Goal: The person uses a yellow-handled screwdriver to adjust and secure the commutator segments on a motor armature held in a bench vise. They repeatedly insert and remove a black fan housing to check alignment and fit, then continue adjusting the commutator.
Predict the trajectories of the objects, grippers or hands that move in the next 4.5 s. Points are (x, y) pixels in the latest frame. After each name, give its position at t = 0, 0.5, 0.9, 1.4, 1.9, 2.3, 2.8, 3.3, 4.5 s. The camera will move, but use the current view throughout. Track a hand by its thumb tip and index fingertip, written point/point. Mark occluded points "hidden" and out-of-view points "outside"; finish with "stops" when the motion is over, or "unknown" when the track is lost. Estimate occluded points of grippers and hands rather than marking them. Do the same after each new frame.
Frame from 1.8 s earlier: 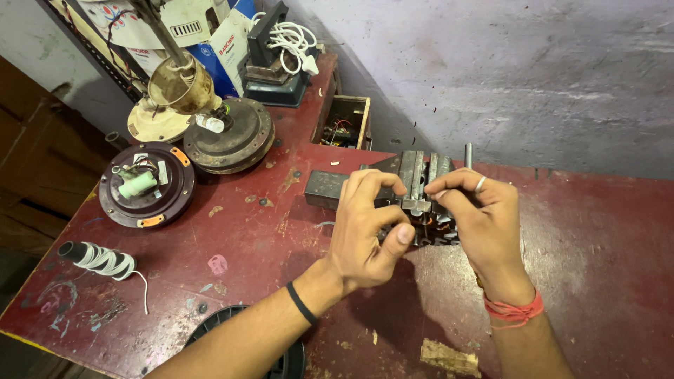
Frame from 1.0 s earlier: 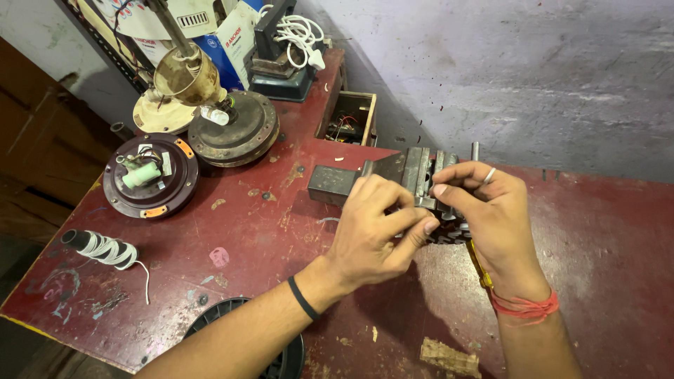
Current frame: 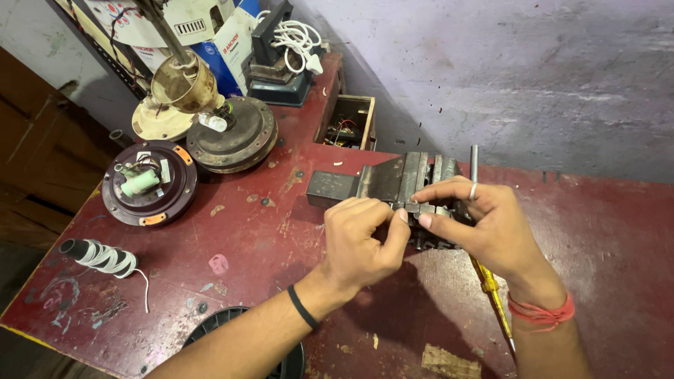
yellow-handled screwdriver: (489, 284) (489, 284) (489, 284) (489, 284) (489, 284) (489, 284) (489, 284) (494, 315) (533, 316)
left hand: (402, 211)/(386, 230) (409, 221)/(391, 237) (411, 232)/(392, 246) (425, 272)/(402, 279) (445, 342)/(423, 338) outside (411, 234)/(412, 178) (411, 227)/(421, 200) (397, 231)/(419, 195)
right hand: (426, 222)/(419, 202) (427, 234)/(423, 206) (429, 238)/(425, 211) (426, 238)/(429, 205) (483, 241)/(480, 235) (449, 281)/(435, 267) (470, 355)/(476, 332) (501, 349)/(499, 336) (449, 244)/(452, 232)

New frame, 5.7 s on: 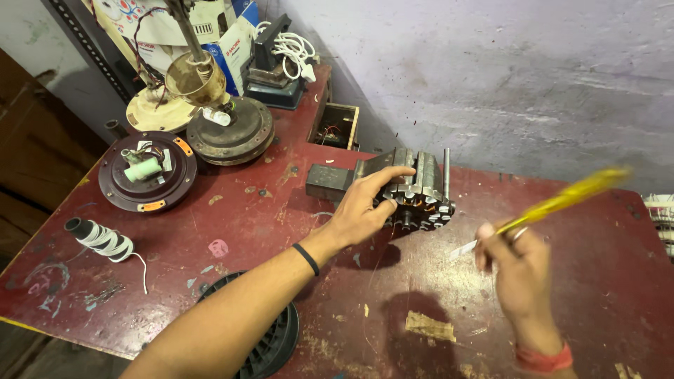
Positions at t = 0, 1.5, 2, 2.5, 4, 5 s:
yellow-handled screwdriver: (539, 212) (445, 268) stops
left hand: (391, 204)/(409, 171) (402, 210)/(410, 179) (404, 209)/(408, 181) (395, 208)/(408, 184) (411, 206)/(389, 216) (420, 223)/(404, 229)
right hand: (485, 232)/(481, 248) outside (385, 271)/(383, 282) (393, 244)/(395, 232) (450, 250)/(450, 240) (425, 216)/(414, 202)

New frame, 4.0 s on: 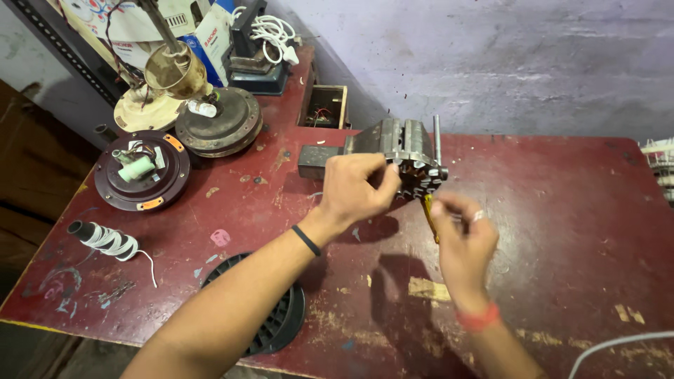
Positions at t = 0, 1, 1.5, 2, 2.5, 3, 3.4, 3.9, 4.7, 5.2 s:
left hand: (395, 165)/(375, 178) (406, 182)/(390, 189) (404, 199)/(406, 191) (389, 158)/(390, 147) (389, 161)/(396, 146) (386, 161)/(391, 147) (386, 153)/(384, 138) (386, 162)/(383, 147) (398, 166)/(388, 148) (399, 169)/(385, 150)
right hand: (440, 208)/(439, 198) (412, 177)/(399, 163) (406, 187)/(395, 171) (408, 182)/(404, 170) (406, 177)/(398, 154) (410, 171)/(403, 142) (405, 169)/(401, 146) (415, 150)/(403, 143) (415, 184)/(406, 148) (411, 169)/(403, 149)

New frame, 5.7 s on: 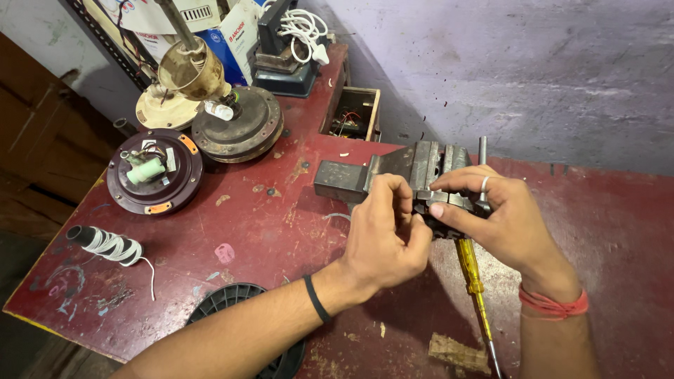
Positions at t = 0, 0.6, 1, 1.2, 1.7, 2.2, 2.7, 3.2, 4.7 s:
left hand: (419, 215)/(404, 194) (420, 223)/(410, 216) (428, 243)/(422, 236) (435, 258)/(432, 249) (446, 298)/(443, 292) (444, 309)/(442, 299) (442, 325)/(442, 322) (419, 204)/(408, 199) (420, 205)/(406, 192)
right hand: (435, 214)/(436, 188) (430, 221)/(432, 192) (443, 225)/(437, 195) (445, 224)/(437, 194) (436, 225)/(436, 190) (431, 218)/(441, 183) (418, 242)/(418, 218) (438, 241)/(434, 227) (449, 179)/(445, 171)

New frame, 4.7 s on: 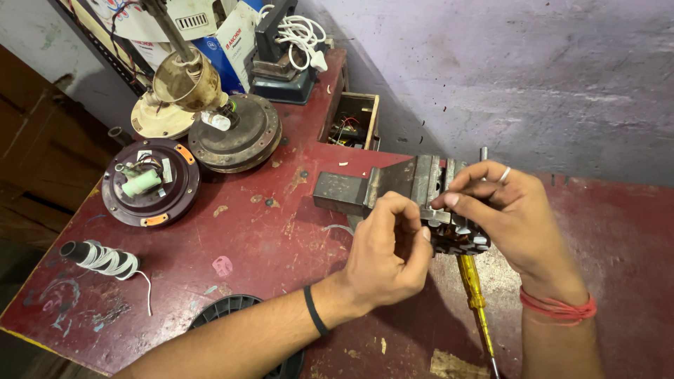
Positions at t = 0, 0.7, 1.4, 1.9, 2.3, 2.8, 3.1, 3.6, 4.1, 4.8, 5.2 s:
yellow-handled screwdriver: (476, 301) (476, 301) (476, 301) (476, 301) (476, 301) (476, 301) (476, 301) (477, 308) (515, 296) (630, 278) (544, 222)
left hand: (425, 228)/(411, 214) (417, 240)/(411, 234) (434, 282)/(423, 286) (456, 324)/(442, 323) (457, 365)/(468, 360) (418, 286)/(434, 257) (423, 231)/(429, 186) (432, 238)/(438, 192) (430, 237)/(433, 187) (420, 231)/(420, 198) (418, 231)/(417, 199)
right hand: (454, 198)/(450, 190) (433, 245)/(428, 209) (435, 246)/(435, 211) (440, 250)/(436, 207) (468, 236)/(465, 236) (439, 325)/(438, 313) (437, 370)/(436, 355) (480, 355)/(487, 337) (510, 347)/(510, 332) (500, 254)/(504, 243) (454, 227)/(467, 215)

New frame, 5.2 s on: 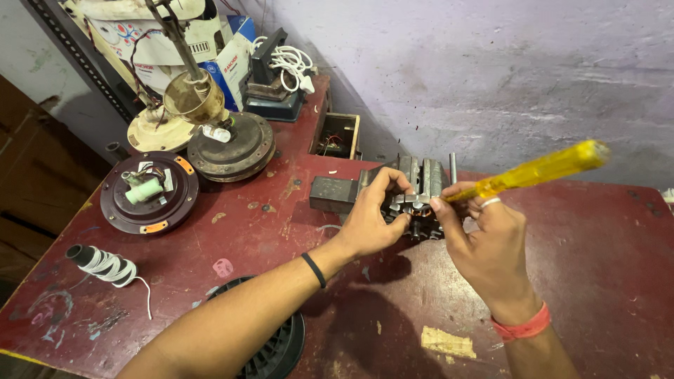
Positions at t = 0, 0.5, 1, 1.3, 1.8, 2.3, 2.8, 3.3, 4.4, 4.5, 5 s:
yellow-handled screwdriver: (497, 184) (456, 204) (516, 259) (516, 285) (480, 300) (470, 300) (473, 300) (475, 299) (457, 289) (461, 290) (485, 293)
left hand: (406, 215)/(403, 189) (406, 216)/(404, 190) (419, 221)/(418, 181) (418, 220)/(419, 179) (418, 220)/(417, 183) (419, 220)/(417, 184) (419, 220)/(417, 184) (418, 218)/(415, 184) (419, 220)/(419, 184) (418, 220)/(419, 184) (398, 219)/(413, 180)
right hand: (435, 202)/(444, 194) (421, 213)/(423, 206) (454, 238)/(456, 225) (457, 245)/(465, 236) (444, 252)/(452, 240) (437, 251)/(444, 242) (439, 255)/(445, 245) (441, 250)/(445, 241) (433, 240)/(436, 236) (434, 244)/(438, 236) (442, 246)/(446, 238)

